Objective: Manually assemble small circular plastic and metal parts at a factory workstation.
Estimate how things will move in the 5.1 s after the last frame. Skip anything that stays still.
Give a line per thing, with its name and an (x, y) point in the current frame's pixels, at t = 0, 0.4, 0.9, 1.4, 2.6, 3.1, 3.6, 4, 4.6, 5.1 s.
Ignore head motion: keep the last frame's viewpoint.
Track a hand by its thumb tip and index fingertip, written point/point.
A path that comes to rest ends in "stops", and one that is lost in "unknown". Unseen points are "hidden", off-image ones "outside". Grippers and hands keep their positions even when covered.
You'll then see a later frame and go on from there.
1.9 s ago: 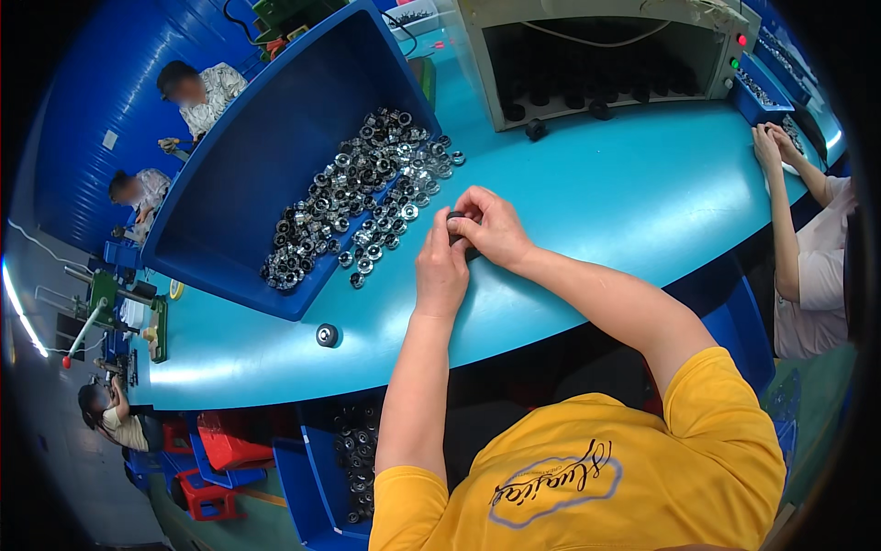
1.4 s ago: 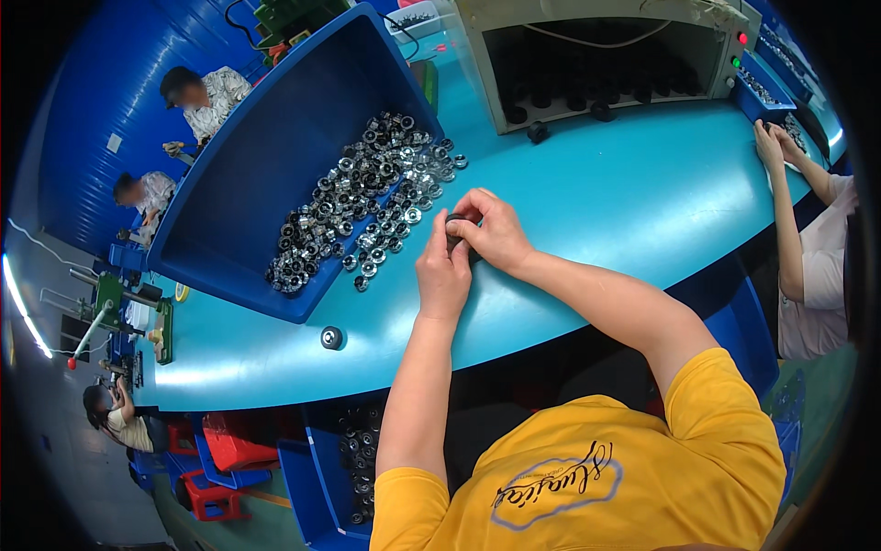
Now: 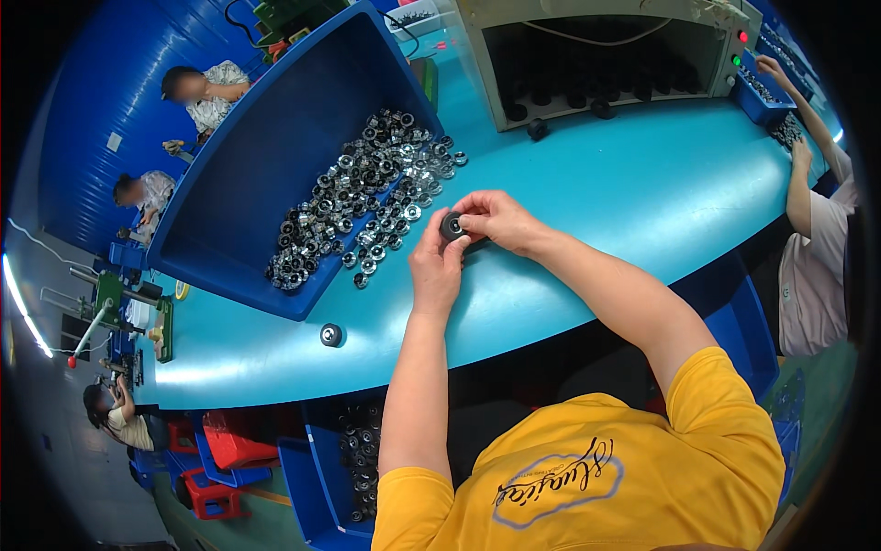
black wheel with metal hub: (453, 226) (448, 223) (443, 219) (433, 230) (338, 312) stops
black rubber tire: (537, 129) (537, 129) (537, 129) (537, 129) (537, 135) (542, 136) (429, 222) stops
left hand: (464, 239)/(447, 210) (444, 230)/(441, 208) (442, 231)/(438, 215) (442, 246)/(419, 215) (415, 281)/(408, 271) (482, 239)/(482, 234) (429, 222)/(430, 212) (426, 225)/(437, 228) (417, 225)/(431, 226) (428, 228)/(438, 228)
right hand: (456, 219)/(450, 217) (457, 215)/(452, 218) (456, 217)/(446, 212) (457, 233)/(439, 205) (532, 143)/(526, 126) (532, 141)/(540, 130) (429, 201)/(433, 221) (437, 204)/(438, 229) (436, 237)/(436, 226) (439, 232)/(441, 234)

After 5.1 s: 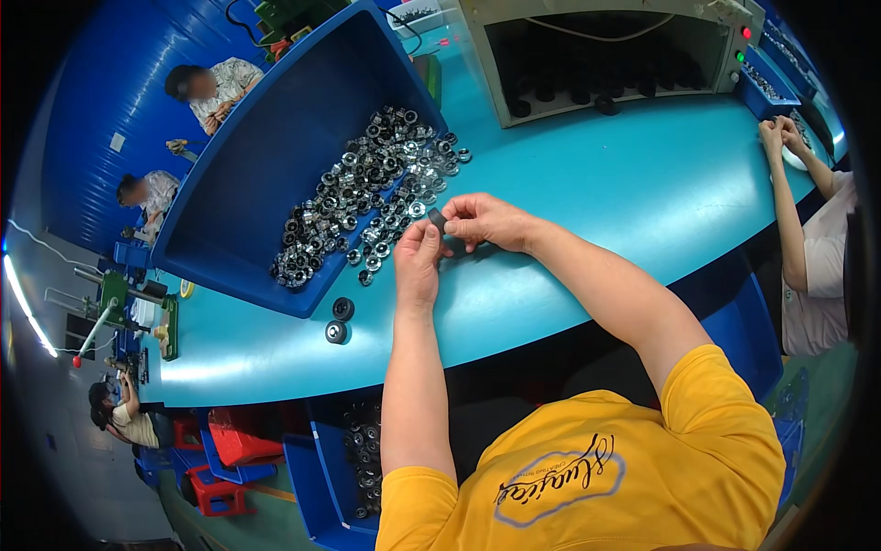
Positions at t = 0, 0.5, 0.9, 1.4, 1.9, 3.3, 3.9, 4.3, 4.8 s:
shiny metal wheel hub: (464, 156) (464, 156) (464, 159) (457, 188) (437, 222) (440, 226) (436, 229) hidden hidden
left hand: (432, 225)/(442, 225) (430, 222)/(434, 218) (438, 221)/(438, 226) (407, 217)/(431, 222) (410, 216)/(434, 220) (442, 225)/(442, 209) (436, 229)/(438, 214) (459, 234)/(441, 204) (462, 237)/(452, 206)
right hand: (443, 229)/(444, 230) (445, 228)/(447, 227) (465, 173)/(462, 162) (459, 202)/(458, 181) (444, 236)/(443, 213) (445, 232)/(443, 220) (444, 238)/(444, 225) (447, 225)/(452, 216) (452, 222)/(455, 213)

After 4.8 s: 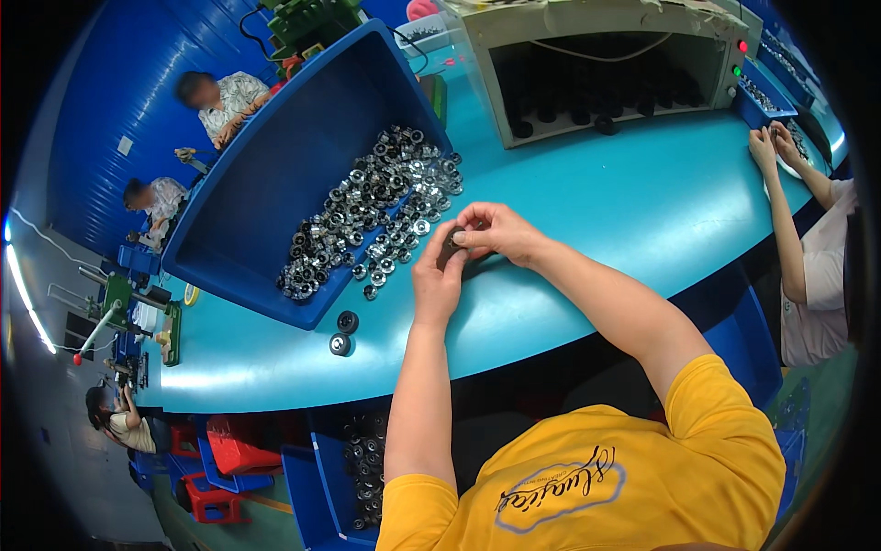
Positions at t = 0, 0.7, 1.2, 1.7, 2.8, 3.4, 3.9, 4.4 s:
left hand: (466, 254)/(457, 224) (441, 244)/(445, 232) (433, 243)/(438, 243) (439, 245)/(441, 238) (443, 243)/(447, 231) (452, 244)/(452, 226) (434, 244)/(442, 234) (431, 241)/(444, 244)
right hand: (457, 239)/(460, 231) (453, 245)/(450, 238) (449, 260)/(444, 232) (448, 250)/(441, 232) (449, 237)/(440, 231) (455, 224)/(443, 221) (451, 247)/(441, 228) (448, 243)/(442, 225)

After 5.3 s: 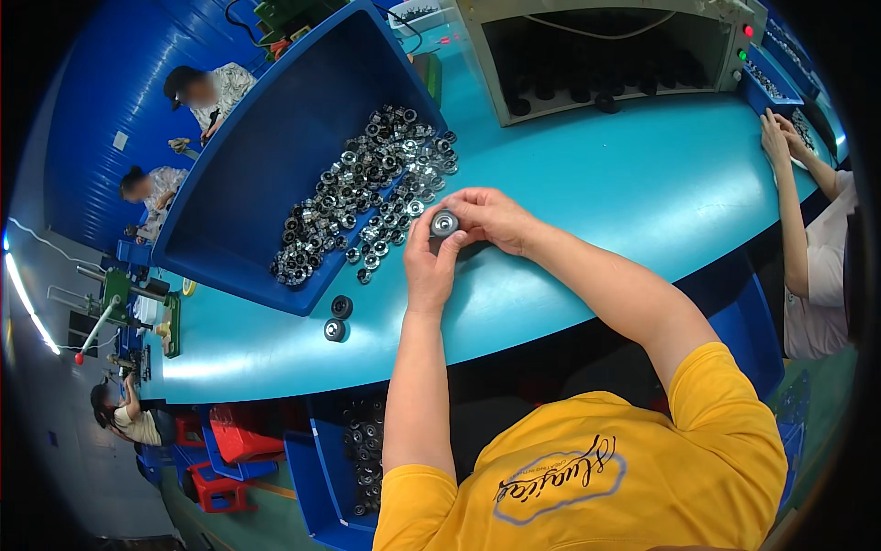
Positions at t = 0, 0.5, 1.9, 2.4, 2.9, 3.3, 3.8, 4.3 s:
black rubber tire: (445, 225) (442, 217) (439, 223) (438, 230) (361, 319) stops
shiny metal wheel hub: (445, 223) (443, 217) (440, 224) (436, 230) (362, 319) stops
black rubber tire: (519, 106) (519, 106) (519, 106) (519, 106) (519, 106) (519, 106) (528, 104) (461, 190)
left hand: (460, 230)/(443, 207) (443, 229)/(435, 204) (420, 220)/(440, 223) (419, 222)/(437, 225) (370, 332)/(361, 322) (449, 267)/(456, 256) (495, 225)/(499, 218) (464, 209)/(459, 197)
right hand: (447, 208)/(440, 206) (448, 222)/(439, 213) (448, 221)/(444, 213) (446, 224)/(435, 206) (447, 216)/(441, 206) (498, 157)/(495, 155) (529, 117)/(531, 107) (459, 200)/(473, 202)

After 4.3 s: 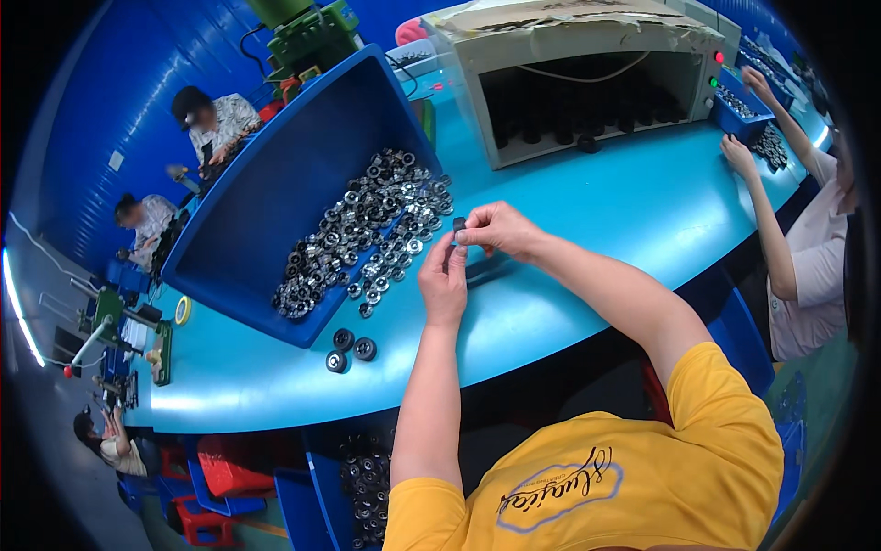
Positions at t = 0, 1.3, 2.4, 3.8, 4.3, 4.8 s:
black rubber tire: (460, 229) (454, 254) (435, 254) (443, 245) (456, 247) (452, 245)
left hand: (461, 247)/(456, 236) (453, 250)/(457, 247) (418, 243)/(440, 240) (450, 251)/(435, 227) (459, 263)/(446, 231) (454, 254)/(450, 232)
right hand: (456, 239)/(469, 240) (461, 255)/(461, 259) (440, 237)/(439, 234) (448, 242)/(445, 239) (454, 246)/(456, 241) (455, 243)/(456, 247)

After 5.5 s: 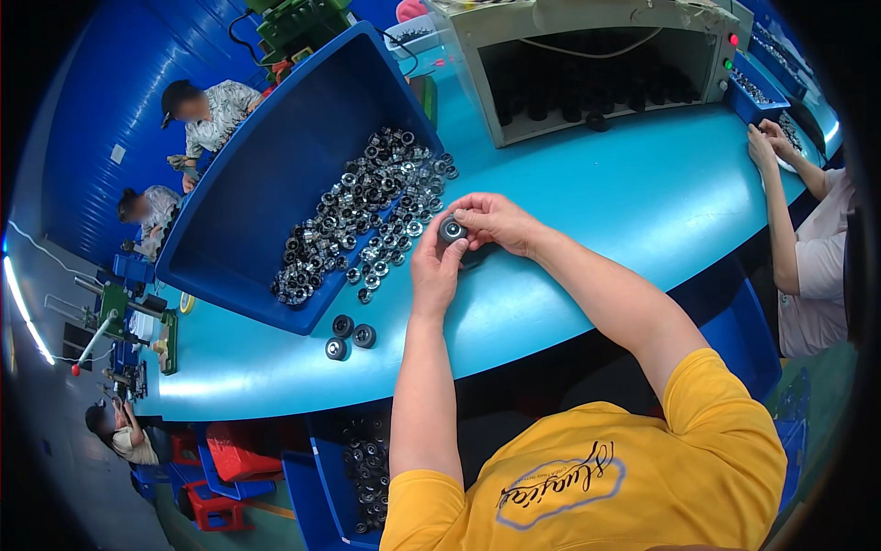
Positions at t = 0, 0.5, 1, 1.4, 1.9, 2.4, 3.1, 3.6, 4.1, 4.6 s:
black rubber tire: (453, 230) (443, 232) (450, 236) (397, 300) (387, 316) stops
shiny metal wheel hub: (453, 229) (445, 228) (450, 233) (397, 299) (386, 316) stops
black rubber tire: (537, 113) (537, 113) (537, 113) (537, 113) (547, 111) (443, 222) (441, 228) (446, 219) (445, 226) (434, 232)
left hand: (466, 239)/(453, 213) (457, 242)/(437, 220) (463, 245)/(443, 224) (406, 307)/(385, 290) (453, 269)/(446, 244) (445, 229)/(441, 221) (435, 234)/(440, 229) (441, 230)/(446, 223) (440, 233)/(446, 233) (417, 229)/(431, 232)
right hand: (455, 213)/(448, 215) (452, 215)/(448, 224) (453, 219)/(450, 236) (499, 157)/(498, 157) (541, 125)/(540, 118) (441, 218)/(452, 228) (443, 229)/(448, 234) (453, 240)/(456, 228) (448, 243)/(453, 236) (447, 245)/(451, 234)

